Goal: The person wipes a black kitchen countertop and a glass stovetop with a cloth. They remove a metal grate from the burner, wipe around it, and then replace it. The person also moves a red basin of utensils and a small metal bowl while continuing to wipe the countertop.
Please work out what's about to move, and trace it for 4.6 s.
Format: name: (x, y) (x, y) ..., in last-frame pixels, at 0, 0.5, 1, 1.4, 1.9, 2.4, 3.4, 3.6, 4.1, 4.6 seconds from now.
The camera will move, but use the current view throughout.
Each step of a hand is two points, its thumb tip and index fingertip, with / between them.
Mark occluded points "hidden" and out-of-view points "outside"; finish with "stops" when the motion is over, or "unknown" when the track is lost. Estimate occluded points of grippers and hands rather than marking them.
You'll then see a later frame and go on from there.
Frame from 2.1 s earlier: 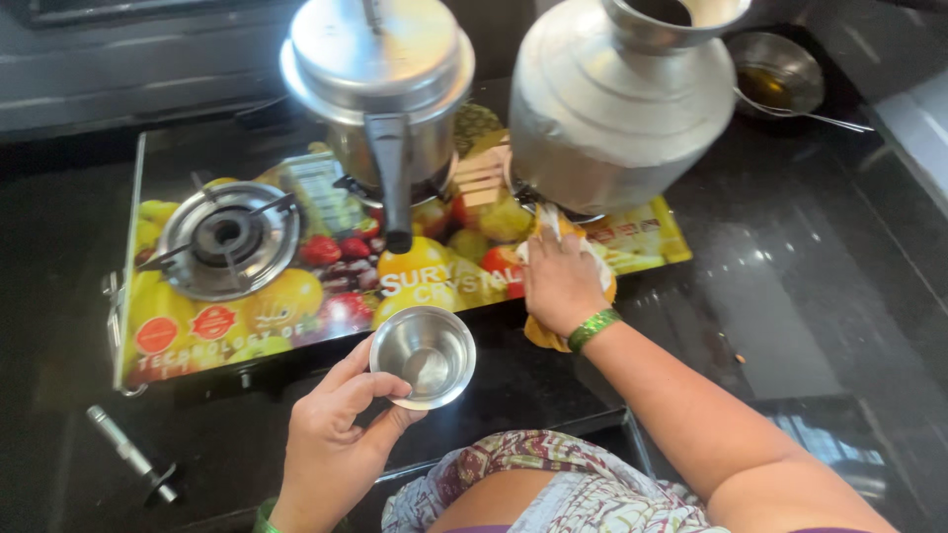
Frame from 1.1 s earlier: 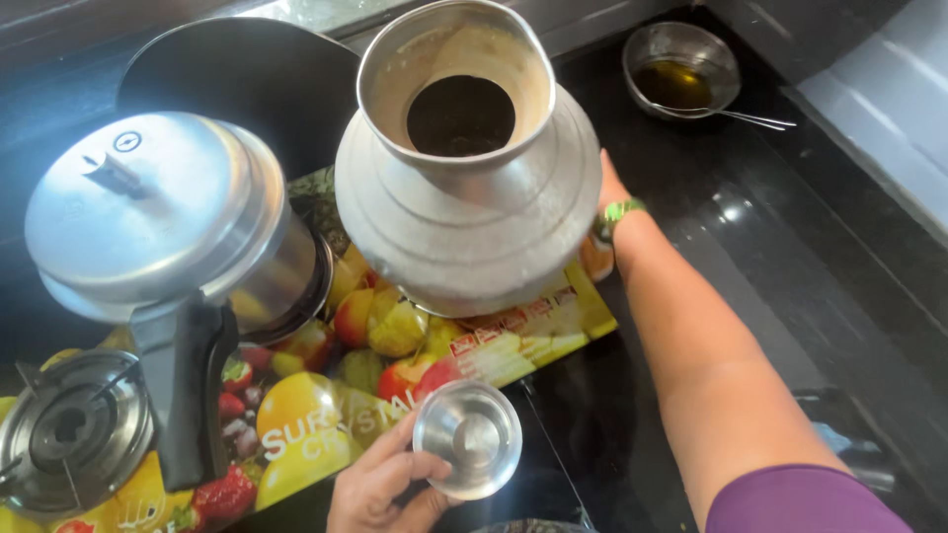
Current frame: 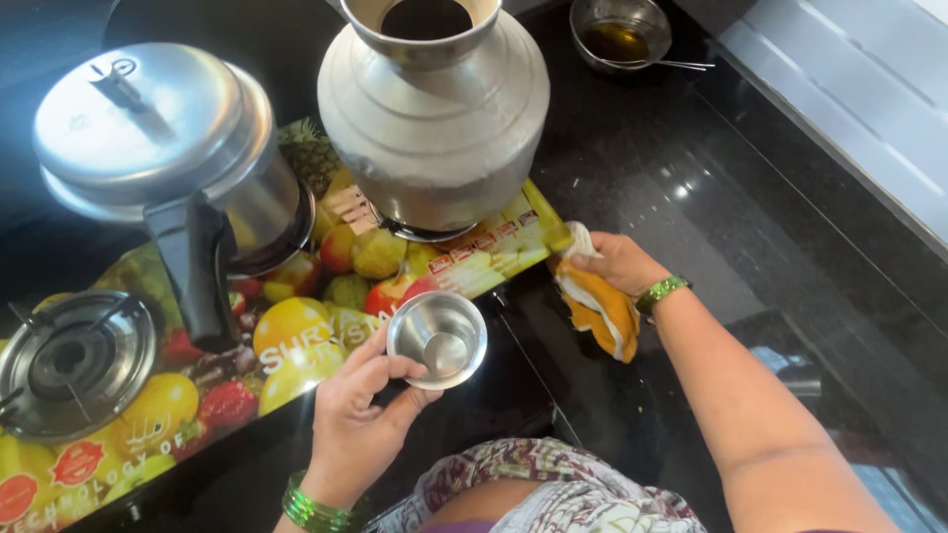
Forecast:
small steel cup: (437, 339) (431, 375) (405, 366) (388, 371) (436, 346) (489, 326) (642, 323) (634, 329) (579, 348) (573, 329)
orange and white striped cloth: (595, 296) (617, 292) (420, 475) outside (553, 348) (516, 381) outside outside (617, 383) (788, 403)
left hand: (436, 391)/(416, 370) (430, 429)/(406, 413) (399, 426)/(376, 414) (391, 436)/(365, 420) (437, 401)/(411, 383) (478, 374)/(461, 356) (617, 365)/(613, 339) (609, 371)/(604, 345) (560, 390)/(549, 367) (558, 369)/(549, 352)
right hand: (570, 259)/(561, 253) (609, 299)/(595, 269) (409, 435)/(398, 417) (344, 503)/(319, 474) (550, 361)/(539, 326) (460, 361)/(461, 323) outside outside (535, 363)/(543, 324) (752, 383)/(781, 375)

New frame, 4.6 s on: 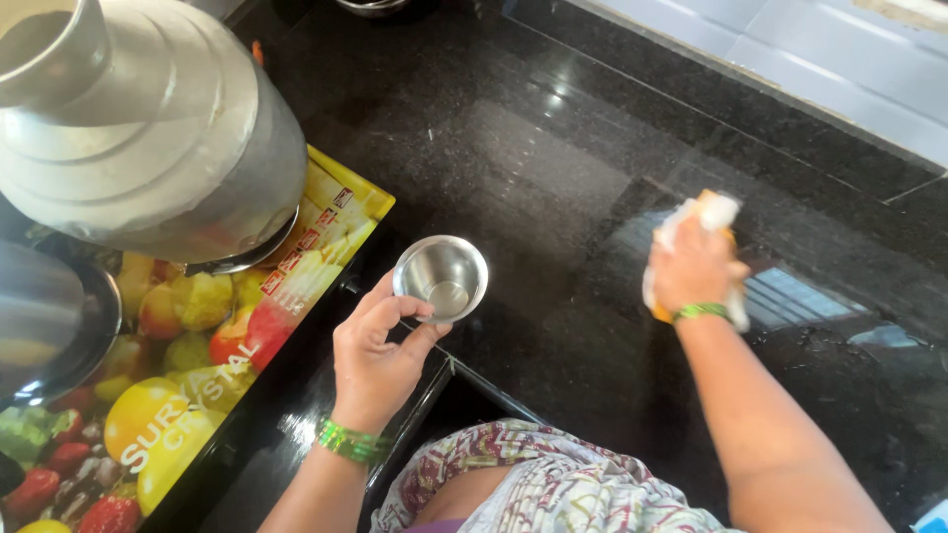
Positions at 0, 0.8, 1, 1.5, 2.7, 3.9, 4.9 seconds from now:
small steel cup: (441, 278) (443, 172) (451, 169) (468, 164) (466, 160) (457, 156) (472, 167)
orange and white striped cloth: (696, 252) (494, 184) (537, 133) (764, 219) (852, 254) (691, 260) outside
left hand: (444, 323)/(425, 311) (459, 220)/(443, 212) (464, 218)/(449, 209) (482, 205)/(468, 192) (471, 202)/(444, 171) (469, 192)/(438, 161) (870, 165)/(877, 139)
right hand: (660, 247)/(683, 229) (474, 215)/(456, 195) (507, 143)/(510, 119) (746, 200)/(761, 185) (823, 236)/(853, 232) (725, 280)/(784, 266) outside

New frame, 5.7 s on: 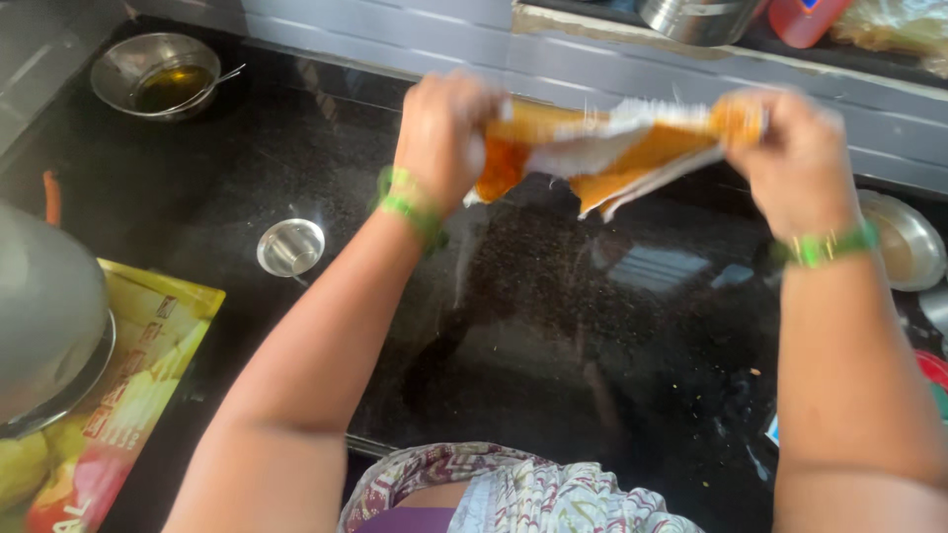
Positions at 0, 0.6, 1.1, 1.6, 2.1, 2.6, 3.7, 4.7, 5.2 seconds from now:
orange and white striped cloth: (607, 148) (518, 289) (569, 225) (515, 258) (500, 255) (491, 216) (484, 225) (448, 218) (441, 223)
steel bowl of oil with wire skimmer: (156, 76) (156, 76) (156, 76) (156, 76) (156, 76) (156, 76) (156, 76) (176, 54) (203, 58)
left hand: (469, 126)/(495, 114) (434, 353)/(445, 346) (433, 194)/(451, 185) (433, 249)/(450, 233) (469, 285)/(460, 272) (410, 234)/(458, 236) (273, 396)/(277, 403) (187, 97)/(185, 97) (200, 100)/(208, 105)
right hand: (720, 153)/(723, 124) (614, 375)/(599, 366) (703, 222)/(710, 205) (628, 262)/(615, 247) (542, 236)/(556, 223) (501, 196)/(499, 181) (443, 241)/(448, 201) (441, 238)/(437, 197) (431, 242)/(417, 193)

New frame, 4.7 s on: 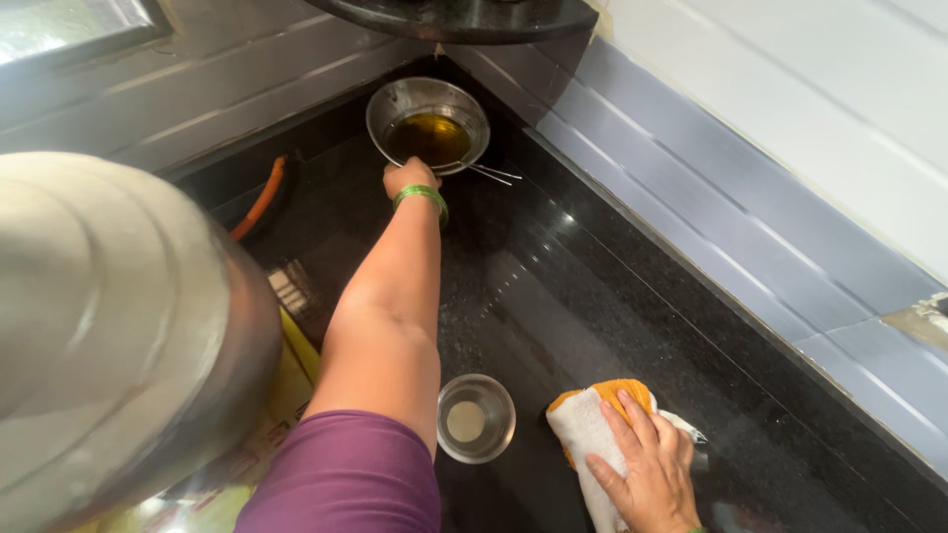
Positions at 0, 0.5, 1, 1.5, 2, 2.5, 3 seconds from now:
orange and white striped cloth: (610, 441) (603, 452) (679, 376) (823, 314) (675, 182) (603, 167) (844, 321)
steel bowl of oil with wire skimmer: (428, 124) (460, 163) (428, 219) (410, 204) (395, 198) (409, 209) (410, 216)
left hand: (413, 159)/(410, 155) (431, 193)/(433, 195) (390, 260)/(388, 257) (383, 254)/(372, 244) (381, 251)/(360, 245) (390, 256)/(372, 250) (383, 263)/(372, 255)
right hand: (590, 460)/(608, 407) (579, 463)/(594, 402) (683, 382)/(689, 353) (748, 338)/(826, 302) (619, 225)/(670, 171) (599, 197)/(594, 163) (771, 347)/(849, 307)

